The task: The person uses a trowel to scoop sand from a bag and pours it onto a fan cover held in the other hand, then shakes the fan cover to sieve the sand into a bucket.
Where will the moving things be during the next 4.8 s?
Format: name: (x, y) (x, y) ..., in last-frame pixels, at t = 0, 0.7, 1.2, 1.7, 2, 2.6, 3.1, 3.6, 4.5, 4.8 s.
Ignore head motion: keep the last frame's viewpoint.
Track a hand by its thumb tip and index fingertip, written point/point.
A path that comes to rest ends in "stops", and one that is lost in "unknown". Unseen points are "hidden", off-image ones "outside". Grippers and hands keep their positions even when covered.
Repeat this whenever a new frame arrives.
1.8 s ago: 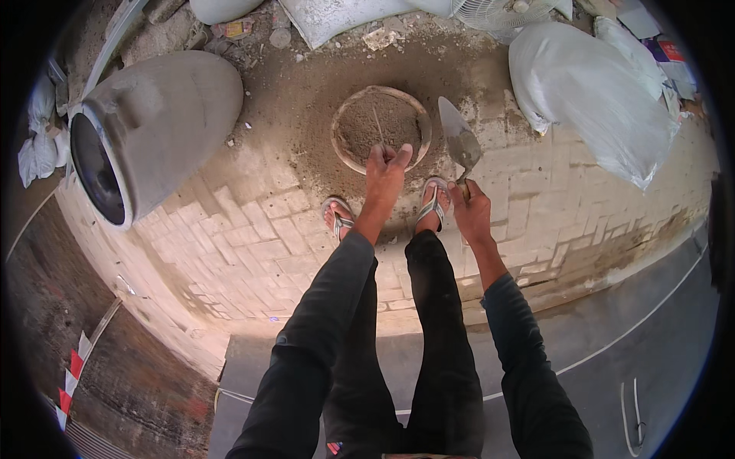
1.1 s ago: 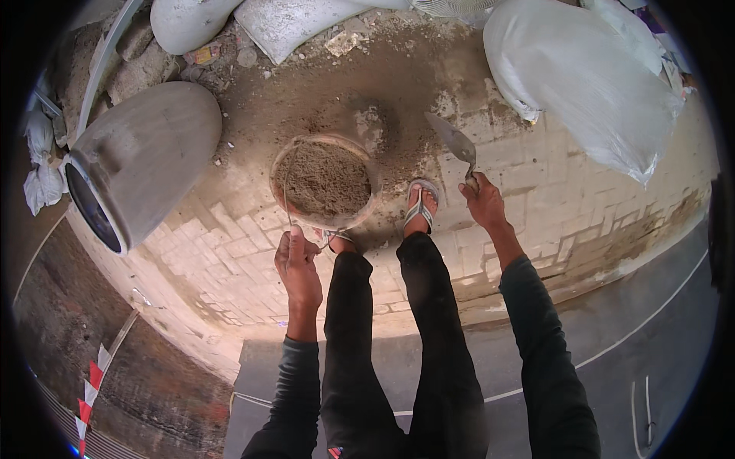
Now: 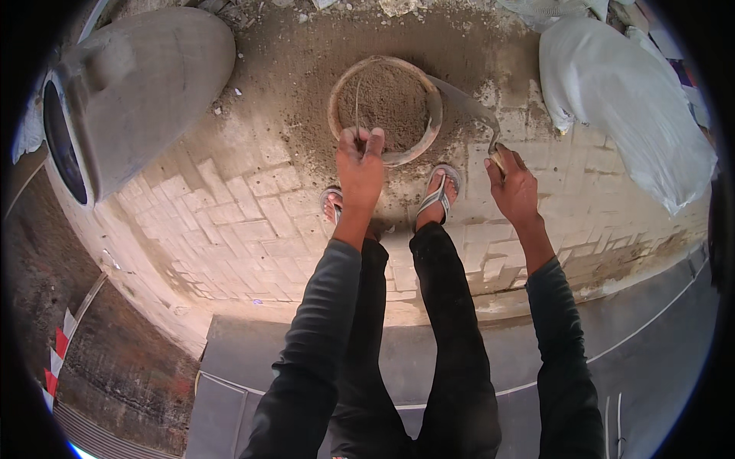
metal trowel with wooden handle: (477, 112) (470, 108) (483, 48) (517, 56) (486, 72) (457, 43) (481, 54) (528, 82) (481, 93) (444, 112)
left hand: (381, 135)/(372, 139) (428, 362)/(424, 341) (378, 241)/(371, 213) (320, 158)/(310, 127) (292, 192)/(282, 164) (303, 191)/(293, 164) (296, 189)/(287, 162) (278, 201)/(267, 175) (331, 171)/(325, 141) (385, 77)/(374, 60)
right hand: (491, 163)/(499, 148) (479, 158)/(489, 144) (491, 84)/(499, 77) (513, 92)/(522, 85) (489, 102)/(495, 91) (476, 77)/(481, 63) (490, 88)/(495, 76) (518, 107)/(523, 107) (503, 121)/(500, 131) (478, 140)/(479, 151)

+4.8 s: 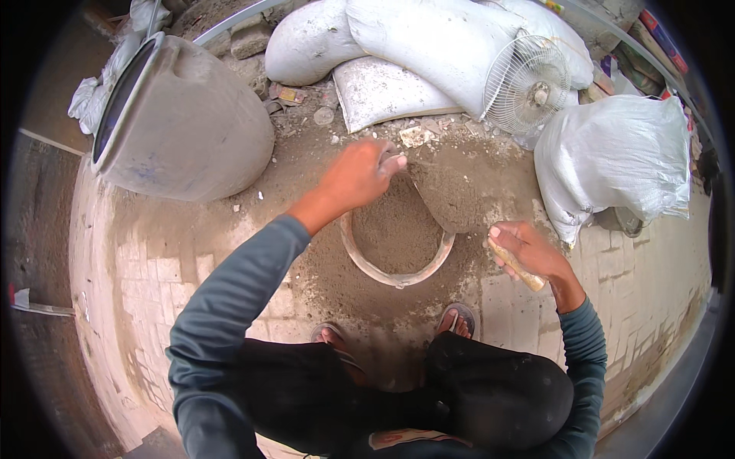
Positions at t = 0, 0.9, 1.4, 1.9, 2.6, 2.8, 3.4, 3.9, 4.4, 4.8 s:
metal trowel with wooden handle: (457, 209) (477, 185) (505, 228) (478, 200) (527, 261) (472, 265) (455, 249) (491, 215) (500, 195) (500, 218)
left hand: (402, 164)/(392, 155) (263, 95)/(250, 67) (351, 210)/(345, 185) (358, 217)/(342, 200) (349, 205)/(333, 187) (352, 208)/(336, 190) (354, 207)/(337, 189) (360, 208)/(339, 192) (366, 210)/(358, 205) (369, 194)/(356, 212)
right hand: (495, 230)/(496, 250) (495, 228)/(502, 227) (512, 248)/(509, 264) (489, 239)/(496, 229) (513, 295)/(523, 288) (474, 302)/(482, 292) (463, 267)/(460, 280) (497, 248)/(495, 258) (506, 239)/(511, 233) (501, 245)/(502, 253)

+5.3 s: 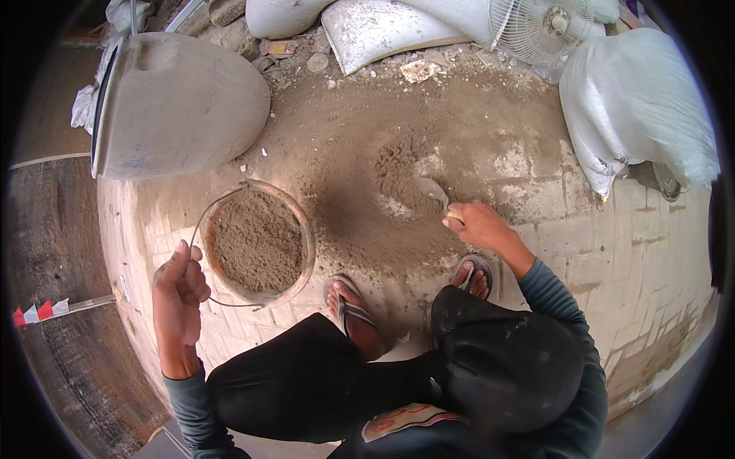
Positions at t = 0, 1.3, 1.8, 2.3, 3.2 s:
bucket of sand with wire handle: (257, 242) (260, 269) stops
metal trowel with wooden handle: (436, 194) (455, 141) (435, 131) (443, 91) (448, 102)
left hand: (178, 243)/(196, 254) (206, 281)/(214, 292) (216, 279)/(222, 289) (219, 272)/(226, 288) (219, 269)/(225, 289)
right hand: (452, 215)/(458, 208) (479, 174)/(486, 163) (459, 159)/(462, 146) (468, 124)/(471, 114) (470, 133)/(472, 120)

